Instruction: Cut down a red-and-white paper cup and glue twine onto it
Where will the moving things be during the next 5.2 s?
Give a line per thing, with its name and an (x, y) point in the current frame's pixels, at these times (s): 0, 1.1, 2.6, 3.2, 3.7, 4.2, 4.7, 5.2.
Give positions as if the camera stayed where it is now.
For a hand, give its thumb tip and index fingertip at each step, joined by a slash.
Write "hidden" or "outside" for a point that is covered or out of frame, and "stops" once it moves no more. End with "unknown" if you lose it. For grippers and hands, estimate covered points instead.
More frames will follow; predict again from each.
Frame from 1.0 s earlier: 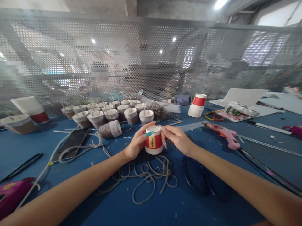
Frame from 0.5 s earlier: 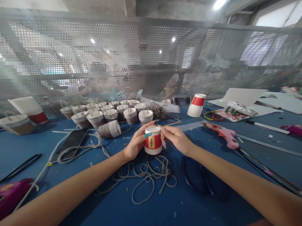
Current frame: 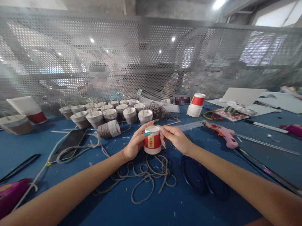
red-and-white paper cup: (152, 140) (153, 140) (153, 140) (148, 131) (146, 128) (147, 130) (151, 134) (147, 131)
pink hot glue gun: (225, 134) (225, 134) (225, 134) (225, 134) (224, 122) (223, 116) (182, 118) (179, 120)
left hand: (147, 134)/(154, 122) (148, 135)/(154, 124) (157, 146)/(154, 124) (155, 136)/(147, 121) (152, 132)/(144, 120) (149, 129)/(147, 123) (152, 133)/(153, 126) (151, 131)/(153, 126)
right hand: (160, 128)/(164, 140) (161, 127)/(164, 139) (161, 127)/(163, 136) (167, 122)/(170, 124) unknown

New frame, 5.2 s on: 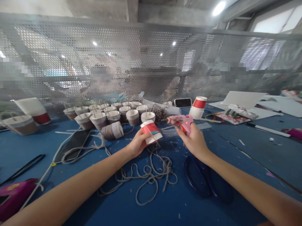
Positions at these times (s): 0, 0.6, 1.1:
left hand: (154, 133)/(156, 128) (160, 142)/(158, 131) (162, 143)/(159, 128)

